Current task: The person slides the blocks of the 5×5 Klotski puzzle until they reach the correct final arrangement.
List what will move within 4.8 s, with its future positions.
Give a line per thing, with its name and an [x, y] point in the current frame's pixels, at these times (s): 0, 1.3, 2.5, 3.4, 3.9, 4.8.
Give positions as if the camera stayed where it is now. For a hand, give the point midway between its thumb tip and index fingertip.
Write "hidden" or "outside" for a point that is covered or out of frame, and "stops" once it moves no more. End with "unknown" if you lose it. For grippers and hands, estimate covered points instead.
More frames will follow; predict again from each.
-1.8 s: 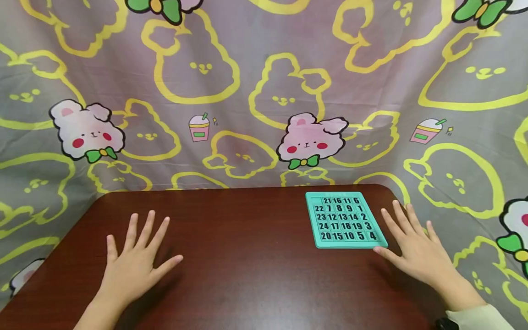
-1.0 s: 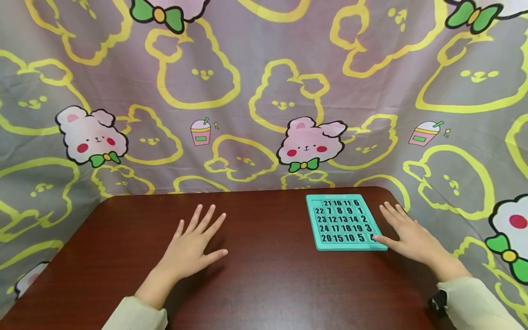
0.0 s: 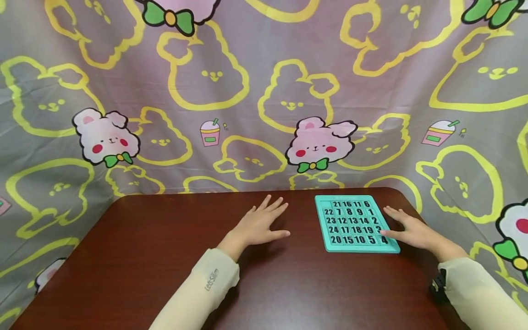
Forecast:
turquoise sliding number puzzle board: [356, 224] [355, 223] [351, 228] [330, 242] [316, 250] [289, 264]
number 21 tile: [337, 204] [337, 204] [333, 209] [312, 220] [299, 226] [273, 239]
number 16 tile: [346, 204] [346, 204] [343, 209] [323, 220] [310, 225] [284, 238]
number 11 tile: [356, 204] [356, 204] [353, 209] [333, 220] [320, 225] [295, 237]
number 6 tile: [366, 204] [366, 204] [363, 209] [344, 220] [330, 224] [306, 236]
number 1 tile: [370, 212] [370, 212] [366, 216] [347, 229] [334, 235] [309, 247]
number 2 tile: [375, 220] [375, 220] [371, 225] [351, 238] [337, 245] [311, 258]
number 3 tile: [379, 229] [379, 229] [375, 235] [354, 249] [341, 257] [315, 271]
number 4 tile: [384, 239] [384, 239] hidden [359, 262] [345, 269] [317, 286]
number 5 tile: [372, 239] [372, 239] [366, 245] [345, 261] [332, 270] [304, 287]
number 10 tile: [360, 240] [360, 240] [354, 246] [333, 261] [318, 270] [290, 288]
number 15 tile: [347, 240] [347, 240] [342, 245] [319, 261] [305, 271] [276, 288]
number 20 tile: [336, 240] [336, 240] [330, 245] [307, 261] [292, 271] [261, 289]
number 24 tile: [333, 230] [333, 230] [327, 235] [305, 250] [291, 258] [262, 274]
left hand: [289, 219] [324, 226] [320, 233] [296, 248] [282, 257] [251, 274]

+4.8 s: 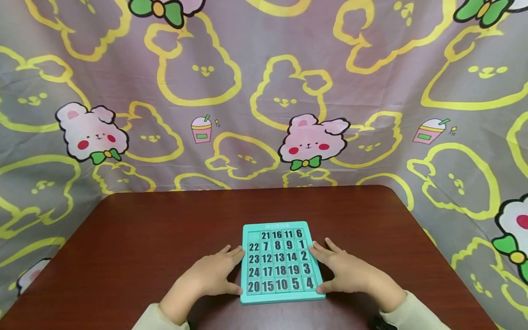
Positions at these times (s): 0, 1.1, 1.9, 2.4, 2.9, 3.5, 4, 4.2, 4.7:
number 21 tile: [266, 237] [260, 238] [260, 237] [255, 238] [249, 238] stops
number 16 tile: [277, 236] [272, 237] hidden hidden hidden [273, 237] [271, 237] [268, 237] [261, 238]
right hand: [311, 269] [289, 253] [263, 250] [256, 253] [250, 254] [269, 242] [268, 248] [266, 249] [258, 251]

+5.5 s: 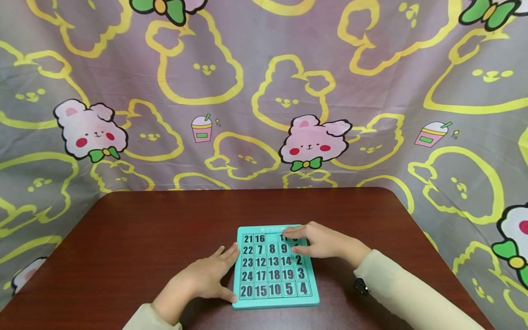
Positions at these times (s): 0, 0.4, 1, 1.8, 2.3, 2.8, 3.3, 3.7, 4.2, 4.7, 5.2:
number 11 tile: [284, 237] [281, 237] [272, 238] stops
number 6 tile: hidden hidden hidden [294, 237] [292, 237] [283, 237] stops
number 1 tile: hidden [297, 248] [297, 248] [297, 248] [297, 248] [297, 248] [297, 248] [297, 248] [297, 247] [295, 241] [295, 237]
right hand: [285, 243] [280, 247] [270, 251] [295, 245] [290, 247] [281, 248] [283, 248] [296, 254] [296, 260] [295, 251] [295, 249]

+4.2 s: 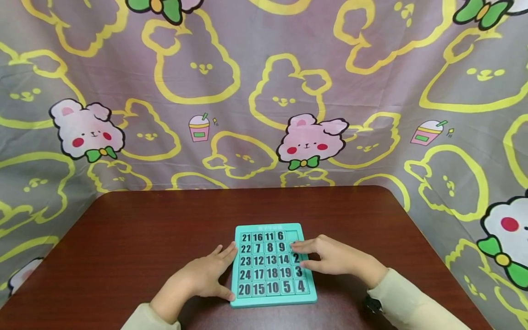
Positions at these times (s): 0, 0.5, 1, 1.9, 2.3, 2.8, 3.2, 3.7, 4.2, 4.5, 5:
number 1 tile: [295, 246] [292, 240] [292, 236] stops
number 2 tile: [296, 258] [296, 258] [296, 258] [296, 258] [295, 255] [294, 246] stops
number 3 tile: [299, 271] [299, 271] [299, 271] [299, 271] [299, 271] [299, 271] [299, 271] [299, 271] [298, 271] [297, 264] [296, 258]
right hand: [294, 258] [293, 249] [292, 247] [300, 269] [300, 269] [298, 260] [299, 262] [304, 281] [303, 286] [303, 281] [301, 274]

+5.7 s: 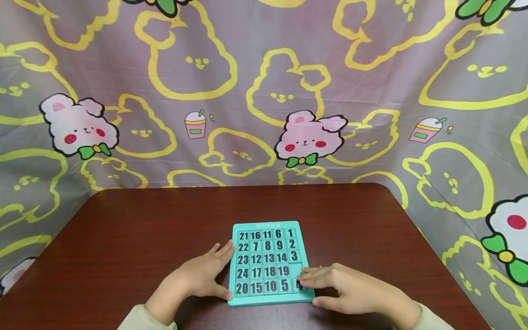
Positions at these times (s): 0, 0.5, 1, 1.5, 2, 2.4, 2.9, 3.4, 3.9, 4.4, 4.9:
number 4 tile: [299, 285] [297, 277] [296, 269] stops
number 5 tile: [285, 285] [285, 285] [285, 285] [285, 285] [286, 285] [294, 284] [298, 284] hidden hidden hidden hidden
number 10 tile: [271, 286] [271, 286] [271, 286] [271, 286] [271, 286] [271, 286] [271, 286] [271, 286] [272, 286] [285, 286] hidden
right hand: [304, 293] [303, 290] [301, 282] [291, 295] [288, 303] [297, 301] [299, 297] [278, 300] [275, 304] [288, 302] [279, 299]

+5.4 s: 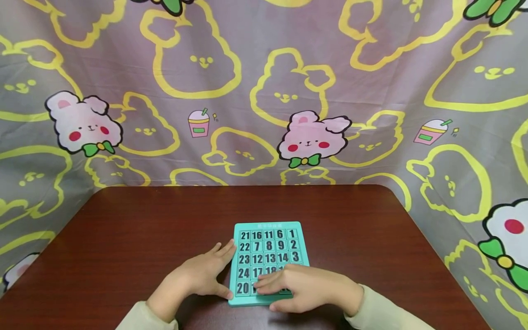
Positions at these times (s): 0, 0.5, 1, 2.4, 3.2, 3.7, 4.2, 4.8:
number 15 tile: [257, 287] [259, 287] [273, 286] hidden hidden [271, 286] stops
number 20 tile: [243, 288] [243, 288] [243, 288] [245, 288] [257, 287] stops
right hand: [261, 301] [263, 304] [277, 303] [250, 305] [264, 303] [253, 289] [248, 286] [250, 294]

